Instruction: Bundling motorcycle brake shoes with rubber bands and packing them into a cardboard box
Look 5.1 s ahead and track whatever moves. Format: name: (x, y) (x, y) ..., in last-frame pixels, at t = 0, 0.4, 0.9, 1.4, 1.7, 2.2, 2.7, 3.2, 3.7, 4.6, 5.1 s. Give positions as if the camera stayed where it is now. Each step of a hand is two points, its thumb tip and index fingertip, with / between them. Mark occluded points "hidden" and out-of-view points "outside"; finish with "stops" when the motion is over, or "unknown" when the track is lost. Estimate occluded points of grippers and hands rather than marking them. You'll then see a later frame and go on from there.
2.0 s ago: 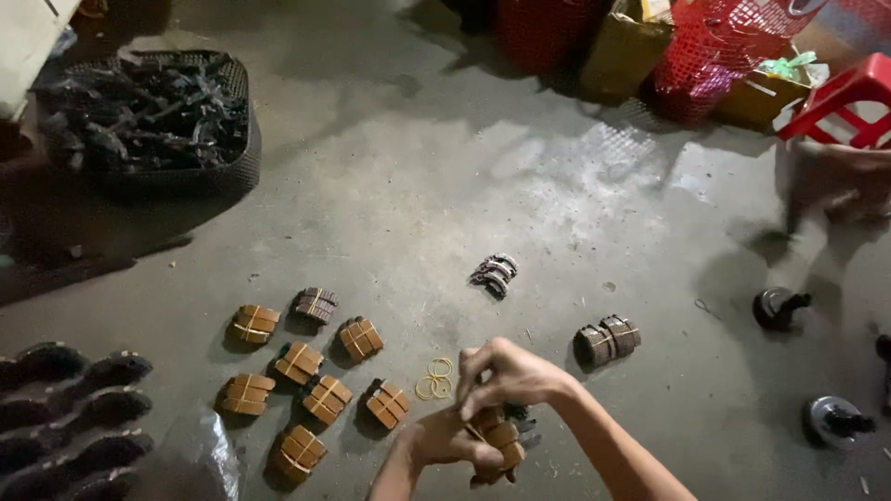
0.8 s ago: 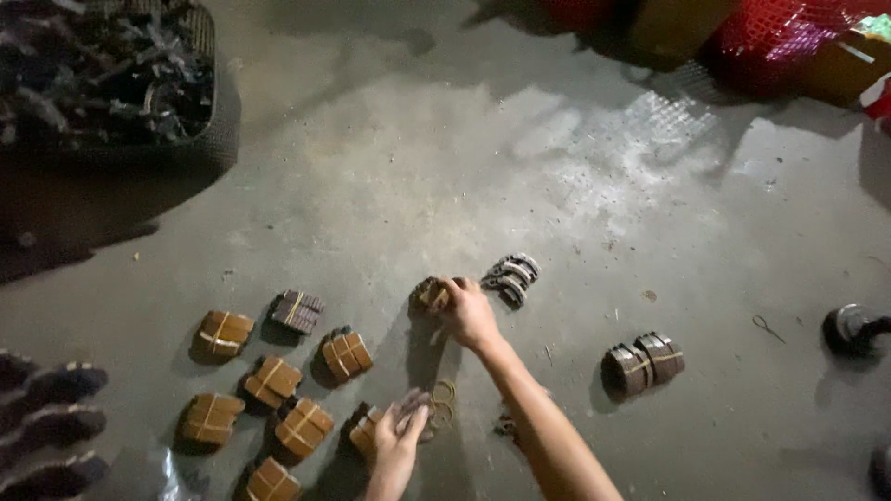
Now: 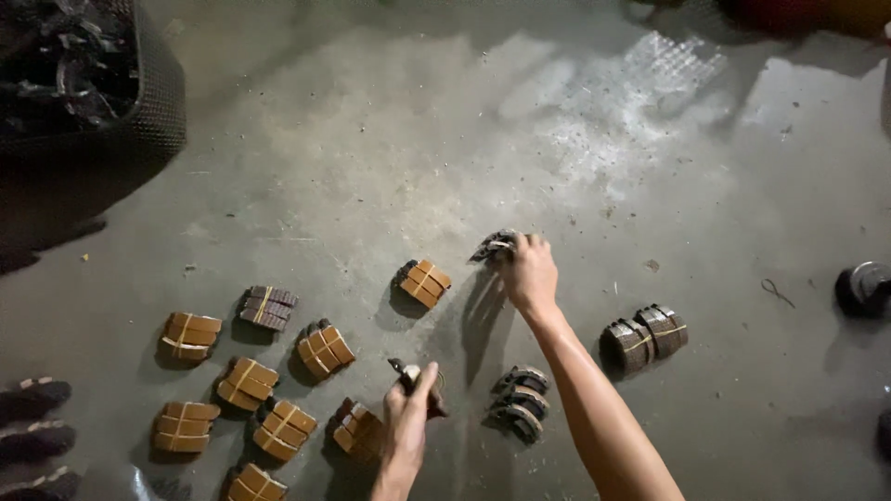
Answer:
set of brown brake shoes: (416, 385) (424, 385) (418, 402) (425, 401) (411, 397) (379, 412) (402, 408) (405, 417) (381, 400) (408, 414) (404, 416)
yellow rubber band: (438, 426) (438, 426) (438, 426) (438, 426) (438, 426) (432, 391) (477, 408) (429, 468) hidden hidden hidden
left hand: (431, 371)/(433, 394) (437, 379)/(439, 375) (414, 396)/(414, 391) (424, 404)/(425, 420) (385, 412)/(388, 396) (376, 443)/(368, 425) (390, 433)/(398, 460) (390, 436)/(388, 473) (390, 422)/(393, 406) (359, 409)/(376, 388) (417, 412)/(401, 434)
right hand: (493, 260)/(515, 238) (475, 317)/(487, 327) (519, 254)/(517, 238) (452, 386)/(459, 378) (455, 394)/(455, 393) (450, 403)/(454, 392) (473, 404)/(475, 391) (441, 467)/(429, 436) (443, 495)/(433, 428) (446, 470)/(409, 441) (446, 473)/(423, 468)

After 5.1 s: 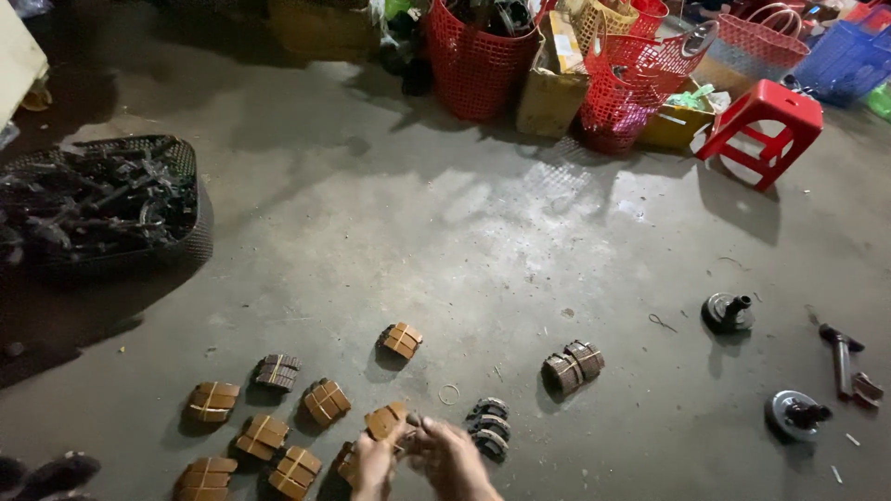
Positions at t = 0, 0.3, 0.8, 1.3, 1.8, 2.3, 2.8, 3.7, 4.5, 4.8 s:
set of brown brake shoes: (390, 423) (397, 437) (413, 455) (420, 437) (426, 424) (464, 333) stops
set of brown brake shoes: (489, 426) (489, 426) (489, 426) (489, 426) (489, 426) (489, 426) (478, 420) (438, 434) (408, 436) (350, 412)
left hand: (400, 422)/(388, 446) (406, 440)/(410, 441) (418, 472)/(426, 422) (415, 449)/(408, 421) (427, 424)/(434, 423) (419, 414)/(425, 406) (447, 437)/(457, 439) (430, 425)/(398, 447) (415, 433)/(412, 435) (345, 418)/(352, 405)
right hand: (425, 420)/(408, 425) (418, 475)/(411, 442) (447, 436)/(446, 431) (430, 404)/(421, 380) (421, 448)/(434, 397) (463, 344)/(477, 309) (491, 432)/(504, 388) (439, 441)/(452, 430) (433, 432)/(430, 432) (450, 371)/(458, 378)

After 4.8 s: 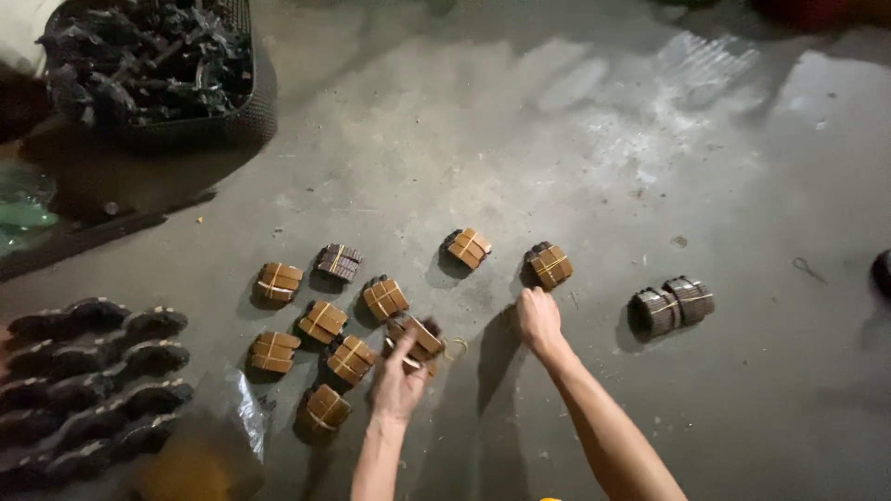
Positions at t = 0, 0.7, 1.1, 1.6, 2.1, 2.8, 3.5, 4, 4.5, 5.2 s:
set of brown brake shoes: (415, 341) (395, 347) (390, 350) (427, 354) (414, 376) (448, 374) (445, 358) (455, 361) (509, 431) (469, 363)
yellow rubber band: (455, 349) (455, 349) (450, 333) (448, 355) (460, 367) (467, 373) (473, 379) (461, 382) (494, 417) (469, 367)
yellow rubber band: (510, 312) (498, 293) (487, 299) stops
left hand: (410, 339)/(417, 326) (388, 347)/(397, 338) (418, 347)/(406, 346) (432, 340)/(432, 352) (427, 374)/(424, 354) (431, 342)/(453, 337) (456, 356)/(462, 348) (473, 365)/(473, 358) (510, 455)/(527, 432) (460, 354)/(471, 356)
right hand: (523, 304)/(530, 312) (481, 304)/(481, 296) (452, 345)/(456, 342) (457, 356)/(454, 351) (481, 375)/(480, 372) (484, 361)/(451, 353) (496, 412)/(490, 408) (473, 428)/(462, 395) (466, 414)/(467, 406) (470, 383)/(482, 368)

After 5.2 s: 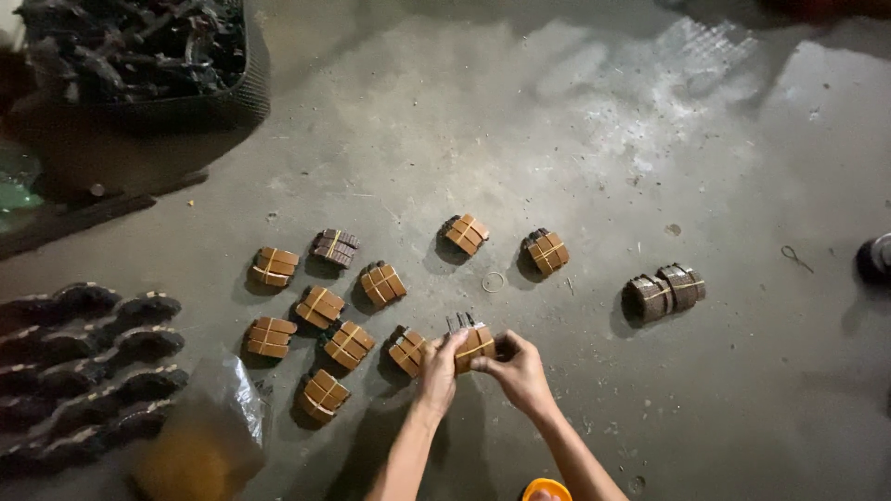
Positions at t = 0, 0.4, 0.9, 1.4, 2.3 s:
set of brown brake shoes: (472, 345) (486, 351) (487, 351) (513, 350) (513, 350)
yellow rubber band: (473, 349) (490, 355) (490, 356) hidden hidden
yellow rubber band: (493, 281) (493, 281) (493, 281) (506, 294) hidden
clear bag of rubber bands: (199, 436) (199, 436) (199, 436) (199, 436) outside
left hand: (465, 336)/(475, 339) (489, 342)/(488, 356) (469, 334)/(490, 363) (330, 247)/(304, 244) (218, 461)/(264, 409)
right hand: (475, 365)/(486, 350) (490, 371)/(494, 339) (473, 389)/(493, 333) (503, 301)/(506, 288) (310, 369)/(295, 365)

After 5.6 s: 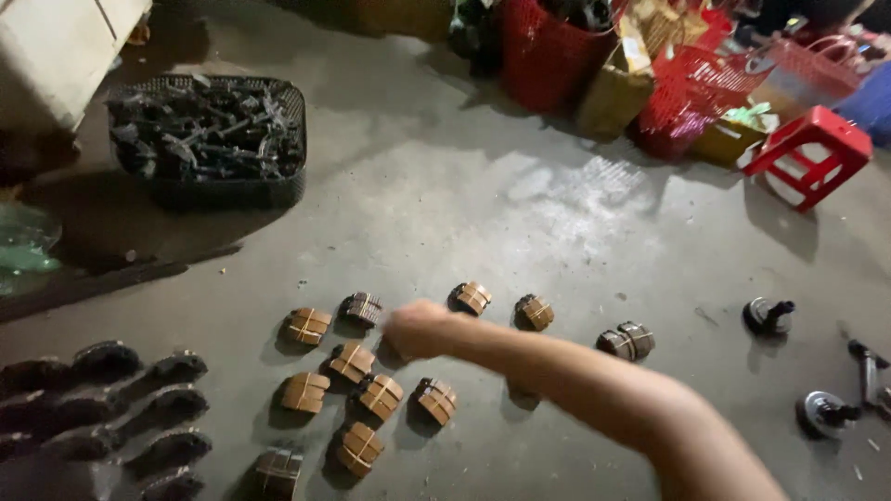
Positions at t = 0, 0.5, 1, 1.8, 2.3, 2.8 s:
set of brown brake shoes: (533, 312) (533, 312) (533, 312) (512, 300) (458, 333) (440, 340)
right hand: (420, 339)/(422, 338) (547, 293)/(550, 289) (525, 346)/(526, 322) (502, 314)/(512, 300) (474, 297)/(485, 266) (473, 317)/(487, 284)

